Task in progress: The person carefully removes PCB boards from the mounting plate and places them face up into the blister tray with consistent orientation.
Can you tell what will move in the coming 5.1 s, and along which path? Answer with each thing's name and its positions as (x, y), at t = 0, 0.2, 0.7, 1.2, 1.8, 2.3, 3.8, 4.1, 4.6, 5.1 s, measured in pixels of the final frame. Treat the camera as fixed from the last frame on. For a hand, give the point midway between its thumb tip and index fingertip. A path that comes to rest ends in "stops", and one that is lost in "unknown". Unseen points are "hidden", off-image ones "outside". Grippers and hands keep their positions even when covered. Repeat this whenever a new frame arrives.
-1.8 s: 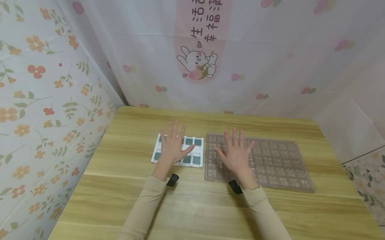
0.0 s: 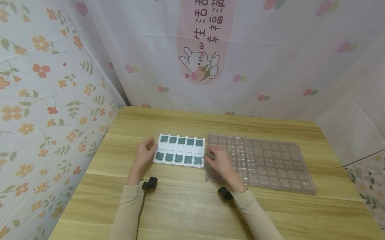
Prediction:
small square green PCB board: (198, 161) (198, 161) (198, 161) (198, 160) (198, 160) (198, 159) (213, 140) stops
right hand: (207, 154) (204, 156) (201, 160) (201, 162) (201, 162) (201, 161) (216, 141) stops

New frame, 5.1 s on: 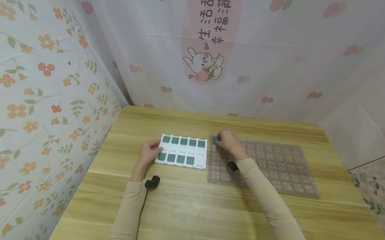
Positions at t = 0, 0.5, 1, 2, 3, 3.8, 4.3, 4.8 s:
right hand: (219, 141) (219, 141) (219, 141) (217, 141) (211, 147) (202, 153) (196, 158) (192, 160)

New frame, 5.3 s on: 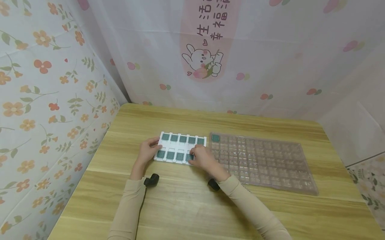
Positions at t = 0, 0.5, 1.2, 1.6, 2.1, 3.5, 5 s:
small square green PCB board: (189, 157) (189, 157) (190, 157) (193, 154) (198, 151) (217, 141) (224, 138)
right hand: (192, 159) (193, 159) (193, 158) (196, 156) (201, 153) (219, 143) (227, 139)

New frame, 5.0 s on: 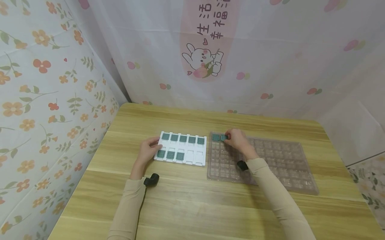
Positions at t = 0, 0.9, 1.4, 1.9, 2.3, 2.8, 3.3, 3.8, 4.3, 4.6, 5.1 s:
right hand: (227, 139) (227, 139) (226, 139) (221, 141) (218, 142) (214, 144) (209, 146) (204, 147) (196, 151) (191, 153) (184, 155)

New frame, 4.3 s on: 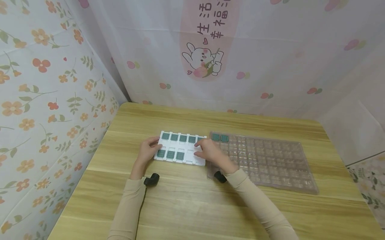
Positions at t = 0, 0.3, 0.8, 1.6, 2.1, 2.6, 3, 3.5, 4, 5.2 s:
small square green PCB board: (180, 155) (180, 155) (180, 155) (180, 156) (180, 155) (180, 156) (181, 154) (185, 153) (191, 150) (204, 144)
right hand: (196, 150) (191, 152) (184, 155) (182, 157) (182, 157) (182, 156) (183, 155) (187, 153) (192, 151) (206, 146)

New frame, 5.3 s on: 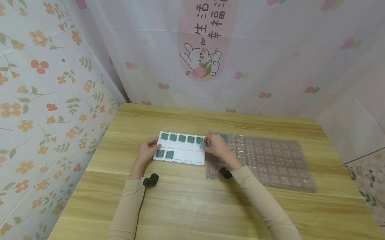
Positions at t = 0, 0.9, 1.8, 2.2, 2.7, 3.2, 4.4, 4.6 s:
small square green PCB board: (204, 143) (214, 141) (223, 139) (228, 138) (230, 138) stops
right hand: (206, 146) (216, 143) (226, 141) (230, 139) (234, 139) stops

